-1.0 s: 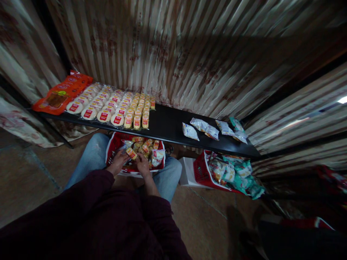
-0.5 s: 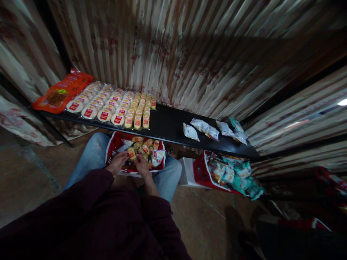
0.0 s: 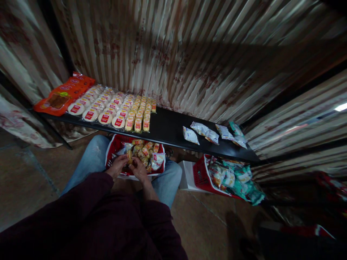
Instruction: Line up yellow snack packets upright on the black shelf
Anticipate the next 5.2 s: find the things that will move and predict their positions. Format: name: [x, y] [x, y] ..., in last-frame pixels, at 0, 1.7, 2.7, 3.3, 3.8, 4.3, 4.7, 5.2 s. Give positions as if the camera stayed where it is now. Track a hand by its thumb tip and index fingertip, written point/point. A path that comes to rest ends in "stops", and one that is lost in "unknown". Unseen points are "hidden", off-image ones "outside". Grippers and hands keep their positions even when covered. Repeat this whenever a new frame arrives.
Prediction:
yellow snack packet with red label: [129, 157] [131, 158] [133, 160] [135, 158] [137, 154] [142, 154] [148, 151] [156, 144]
left hand: [130, 159]/[129, 156] [132, 160]/[130, 159] [133, 163]/[131, 162] [134, 162]/[132, 160] [136, 159]/[134, 156] [140, 158]/[139, 154] [145, 155]/[144, 152] [152, 150]/[152, 145]
right hand: [131, 166]/[131, 158] [132, 164]/[131, 162] [131, 166]/[132, 168] [136, 165]/[133, 161] [136, 162]/[135, 157] [143, 157]/[143, 153] [150, 155]/[150, 151] [156, 149]/[158, 144]

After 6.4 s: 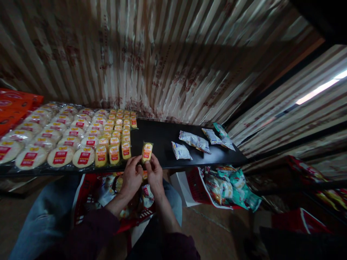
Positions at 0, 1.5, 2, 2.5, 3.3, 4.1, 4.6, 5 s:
yellow snack packet with red label: [147, 152] [138, 127] [135, 125] stops
left hand: [139, 165]/[144, 157] [148, 132]/[147, 125] [143, 132]/[144, 125] stops
right hand: [147, 161]/[148, 153] [140, 135]/[140, 131] [139, 133]/[138, 130] [138, 132]/[137, 129] stops

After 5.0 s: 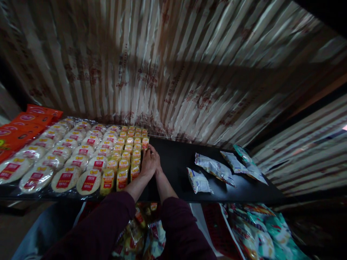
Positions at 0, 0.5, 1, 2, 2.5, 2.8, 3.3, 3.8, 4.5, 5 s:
yellow snack packet with red label: hidden hidden hidden hidden hidden [125, 204] [124, 215] [116, 240] [110, 245] [110, 245]
right hand: [149, 154]/[146, 148] [150, 154]/[147, 147] [154, 163]/[151, 157] [124, 248]/[118, 236] [128, 219]/[129, 203] [127, 218]/[128, 202] [129, 231]/[131, 214] [118, 255]/[122, 233] outside/[117, 239] outside/[117, 242]

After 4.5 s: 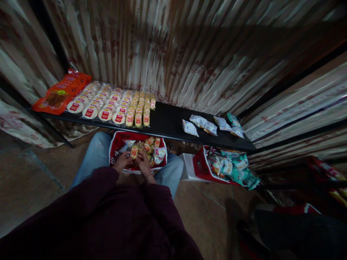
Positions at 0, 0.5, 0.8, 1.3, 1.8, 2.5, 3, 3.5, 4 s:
yellow snack packet with red label: [134, 152] [135, 151] [134, 152] [132, 152] [129, 152] [130, 153] [135, 149] [138, 151] [143, 150]
left hand: [134, 158]/[131, 155] [136, 158]/[133, 154] [137, 158]/[134, 156] [132, 156]/[132, 154] [127, 156]/[128, 153] [128, 156]/[128, 154] [133, 154]/[132, 151] [134, 157]/[134, 151] [138, 157]/[141, 151]
right hand: [136, 158]/[138, 152] [136, 158]/[138, 152] [135, 157]/[136, 151] [136, 157]/[137, 152] [136, 156]/[134, 151] [135, 156]/[133, 154] [135, 155]/[133, 154] [138, 156]/[138, 151] [142, 155]/[144, 148]

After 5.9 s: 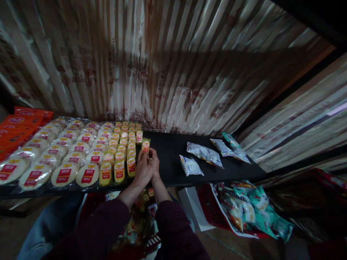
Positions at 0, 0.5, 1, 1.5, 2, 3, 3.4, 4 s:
yellow snack packet with red label: [145, 147] [142, 143] [141, 143] [141, 142] [141, 142] stops
left hand: [149, 159]/[151, 152] [149, 154]/[151, 148] [147, 153]/[147, 147] [149, 151]/[144, 146] [148, 151]/[144, 146] [147, 153]/[143, 146] [148, 158]/[145, 152] outside/[131, 255]
right hand: [146, 155]/[147, 150] [145, 151]/[143, 147] [145, 150]/[142, 146] [145, 149]/[143, 142] [144, 148]/[145, 139] [143, 149]/[145, 141] [146, 150]/[148, 143] [126, 244]/[120, 243]

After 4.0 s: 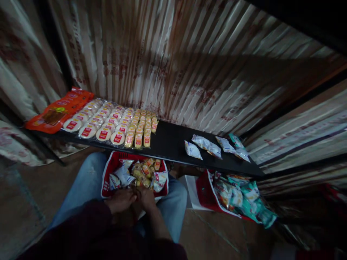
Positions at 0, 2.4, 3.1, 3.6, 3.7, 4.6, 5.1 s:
left hand: [136, 197]/[140, 196] [122, 180]/[121, 176] [127, 184]/[128, 177] [127, 182]/[126, 176] [127, 181]/[126, 176] [123, 183]/[124, 177] [123, 186]/[126, 178]
right hand: [138, 189]/[133, 188] [132, 182]/[134, 179] [131, 184]/[133, 181] [133, 183]/[131, 178] [133, 185]/[130, 179] [131, 184]/[128, 180] [131, 183]/[130, 176]

